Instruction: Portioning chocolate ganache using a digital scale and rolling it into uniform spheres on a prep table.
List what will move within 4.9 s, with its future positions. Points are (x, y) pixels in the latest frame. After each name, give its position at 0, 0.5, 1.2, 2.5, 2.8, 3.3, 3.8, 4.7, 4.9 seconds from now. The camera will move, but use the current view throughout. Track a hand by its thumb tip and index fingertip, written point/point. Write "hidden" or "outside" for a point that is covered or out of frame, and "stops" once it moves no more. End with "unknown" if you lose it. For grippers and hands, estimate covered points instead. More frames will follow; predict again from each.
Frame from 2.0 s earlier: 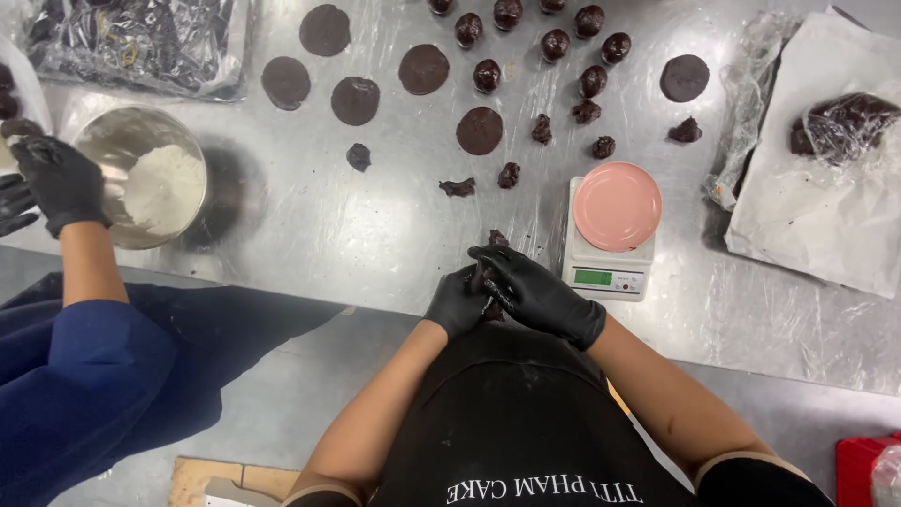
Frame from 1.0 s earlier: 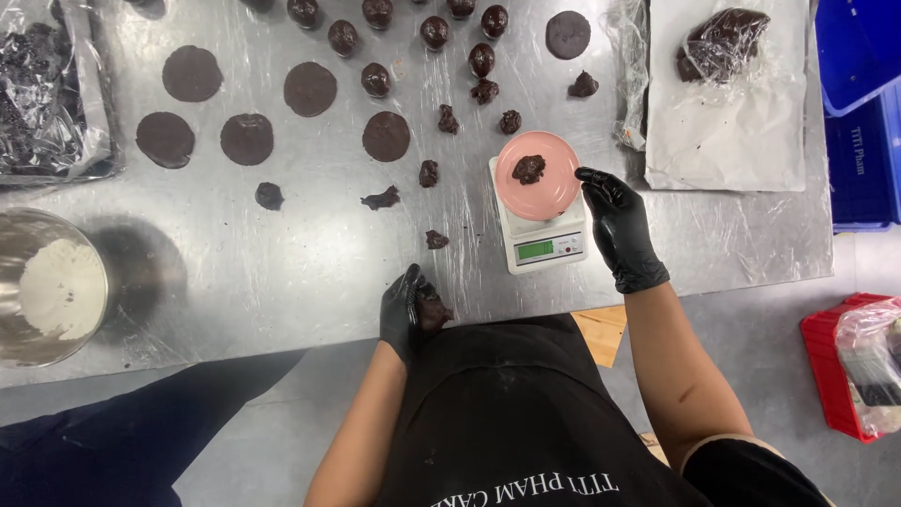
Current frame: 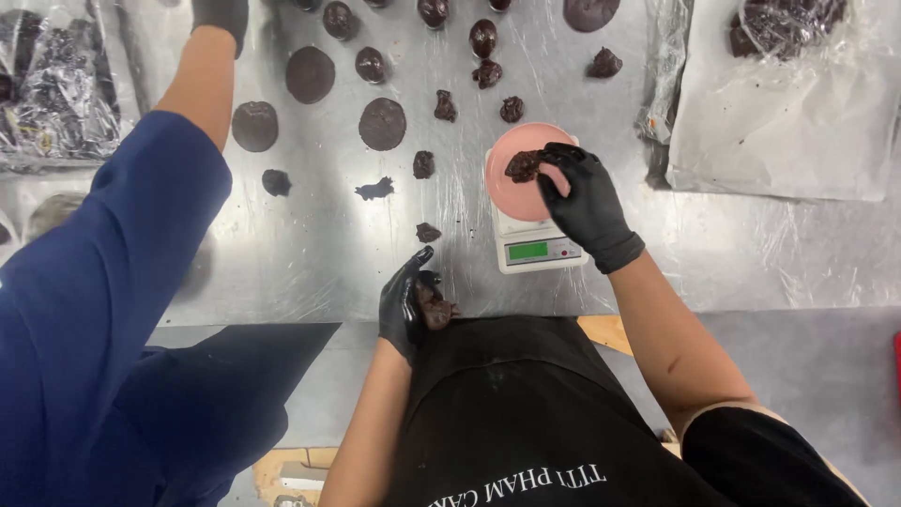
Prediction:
large chocolate ganache lump: (434, 306) (480, 302) (467, 268) (405, 335) (430, 305) (434, 285) (431, 285) (435, 290) (435, 291)
small chocolate ganache portion: (524, 166) (527, 177) (543, 189) (526, 178) stops
left hand: (412, 267)/(428, 253) (478, 259)/(479, 235) (449, 232)/(456, 221) (381, 295)/(410, 274) (396, 277)/(419, 261) (444, 280)/(441, 256) (440, 282)/(436, 261) (432, 270)/(430, 258) (430, 272)/(430, 258)
right hand: (544, 179)/(541, 157) (529, 188)/(522, 183) (552, 186)/(541, 158) (551, 190)/(546, 169) (500, 223)/(493, 201) (465, 297)/(458, 279) (517, 203)/(515, 196) (561, 173)/(568, 172) (555, 173)/(560, 172)

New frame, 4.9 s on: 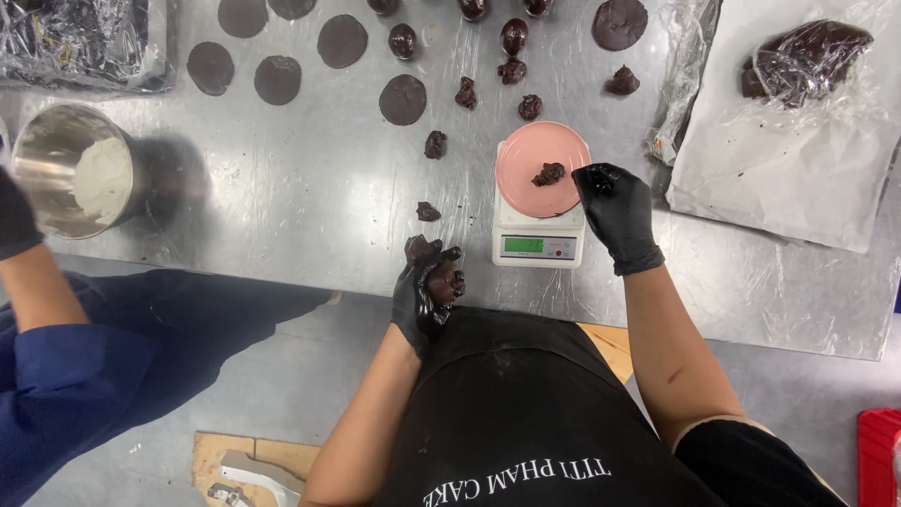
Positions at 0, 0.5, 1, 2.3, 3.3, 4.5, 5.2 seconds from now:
large chocolate ganache lump: (439, 276) (435, 276) (439, 257) (434, 266) (486, 254) (452, 276) (529, 260)
small chocolate ganache portion: (549, 175) (549, 175) (549, 175) (549, 175) (559, 173) (419, 161) (419, 161)
left hand: (437, 255)/(438, 242) (434, 255)/(434, 243) (451, 263)/(453, 239) (438, 257)/(435, 251) (480, 260)/(477, 248) (427, 253)/(458, 228) (524, 230)/(535, 220)
right hand: (576, 176)/(580, 177) (563, 177)/(567, 171) (470, 270)/(463, 249) (589, 167)/(586, 157) (543, 187)/(549, 163) (451, 293)/(438, 250) (535, 265)/(531, 212)

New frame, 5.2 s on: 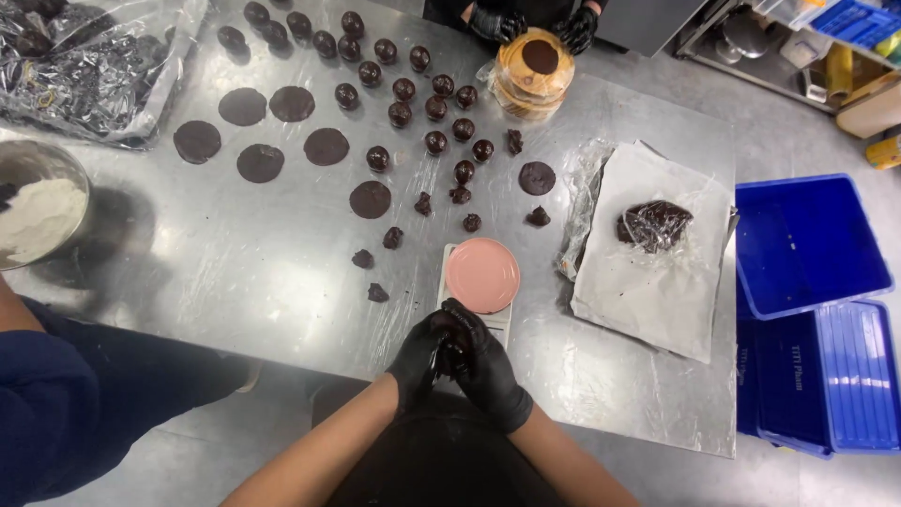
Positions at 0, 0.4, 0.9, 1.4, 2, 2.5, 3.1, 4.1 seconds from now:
large chocolate ganache lump: (450, 355) (452, 352) (407, 348) (395, 352) (400, 349) (408, 355) (450, 318) (458, 301)
left hand: (448, 331)/(458, 323) (454, 350)/(469, 333) (384, 310)/(398, 330) (370, 320)/(382, 331) (376, 328)/(386, 331) (393, 332)/(393, 334) (466, 310)/(468, 309) (459, 290)/(472, 287)
right hand: (454, 358)/(455, 308) (490, 307)/(486, 283) (525, 285)/(520, 275) (498, 327)/(501, 326) (469, 335)/(474, 332) (478, 308)/(479, 290) (484, 316)/(485, 299) (493, 298)/(486, 284)

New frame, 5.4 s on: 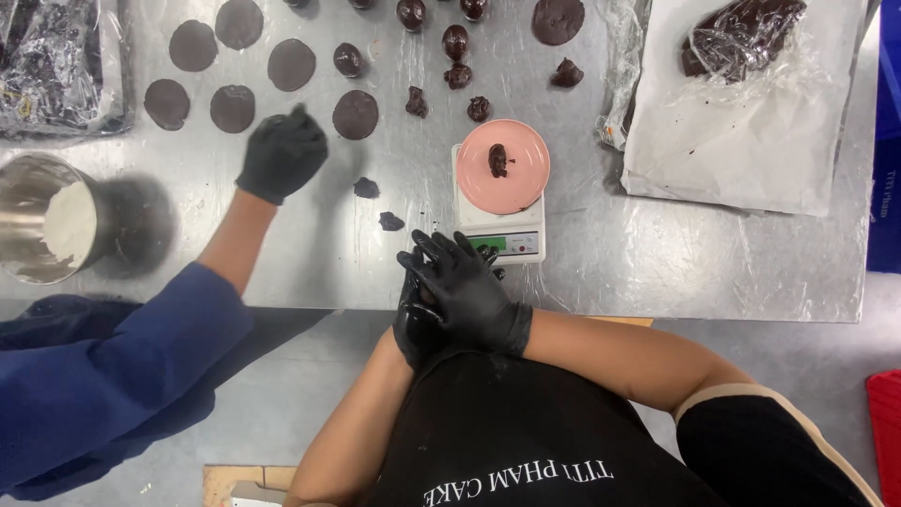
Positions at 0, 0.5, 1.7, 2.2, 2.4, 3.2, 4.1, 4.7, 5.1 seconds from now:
large chocolate ganache lump: hidden hidden (679, 136) (679, 136) (679, 136) (684, 139) (749, 155) (500, 246) (466, 249)
small chocolate ganache portion: (498, 159) (498, 159) (506, 181) (422, 159) stops
left hand: (435, 264)/(458, 241) (442, 256)/(473, 250) (511, 187)/(513, 170) (470, 197)/(470, 153) (441, 201)/(437, 167) (474, 220)/(462, 184) (478, 193)/(462, 160) (509, 234)/(522, 231) (504, 240)/(511, 234)
right hand: (422, 302)/(402, 252) (451, 255)/(441, 226) (521, 193)/(517, 174) (695, 130)/(692, 109) (735, 133)/(731, 105) (676, 150)/(713, 119) (773, 161)/(768, 141) (512, 257)/(499, 212) (505, 279)/(492, 248)

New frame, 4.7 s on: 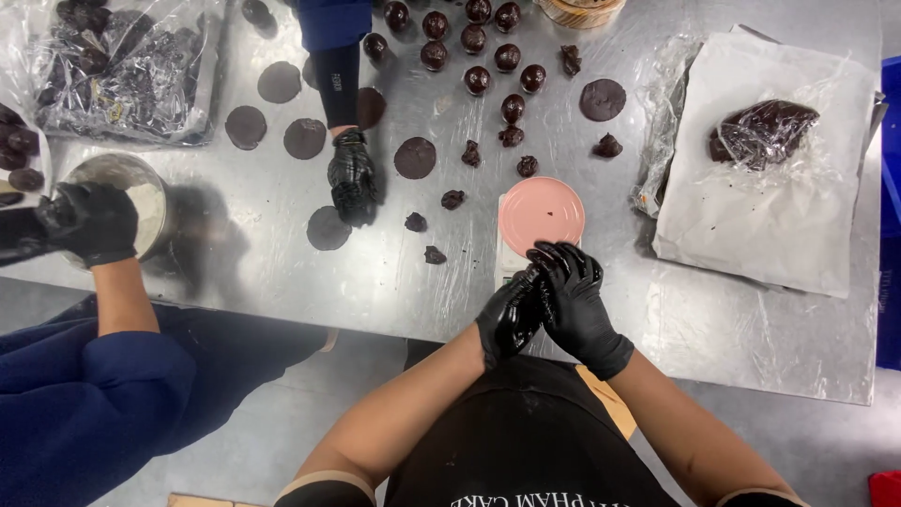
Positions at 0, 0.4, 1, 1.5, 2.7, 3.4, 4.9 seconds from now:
large chocolate ganache lump: (539, 282) (508, 281) (478, 289) (483, 300) (474, 296) (477, 302) (481, 299)
left hand: (533, 275)/(545, 274) (528, 280)/(536, 275) (481, 273)/(490, 265) (479, 291)/(486, 284) (471, 283)/(482, 275) (468, 290)/(478, 288) (483, 289)/(490, 290)
right hand: (540, 295)/(536, 252) (532, 315)/(526, 284) (582, 239)/(580, 205) (493, 305)/(495, 273) (482, 297)/(480, 267) (487, 301)/(485, 276) (495, 307)/(497, 285)

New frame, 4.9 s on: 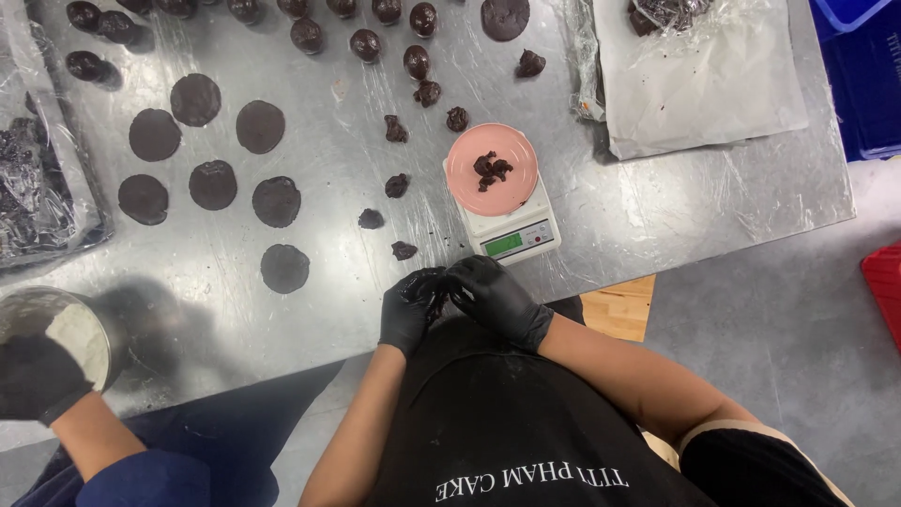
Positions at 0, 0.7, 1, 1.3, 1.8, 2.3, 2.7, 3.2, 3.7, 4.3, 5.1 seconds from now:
large chocolate ganache lump: (436, 296) (428, 290) (426, 289) (424, 288) (424, 293) (437, 276) (448, 284) (460, 294) (442, 275) (448, 275) (477, 266)
small chocolate ganache portion: (490, 170) (490, 170) (488, 167) (488, 162) (503, 159) (530, 128) stops
small chocolate ganache portion: hidden hidden hidden hidden hidden hidden hidden (477, 247) (496, 191) stops
left hand: (436, 278)/(444, 275) (424, 275)/(429, 266) (421, 274)/(427, 266) (419, 273)/(426, 265) (415, 276)/(423, 268) (426, 271)/(443, 258) (447, 271)/(458, 261) (458, 279)/(468, 266) (451, 277)/(443, 249) (449, 275)/(452, 257) (476, 239)/(466, 215)
right hand: (455, 293)/(447, 272) (521, 164)/(513, 151) (513, 163)/(507, 152) (490, 178)/(477, 154) (498, 159)/(493, 152) (450, 263)/(433, 219) (444, 288)/(425, 249) (474, 226)/(466, 210) (527, 181)/(519, 168) (549, 186)/(540, 178) (507, 206)/(508, 186)

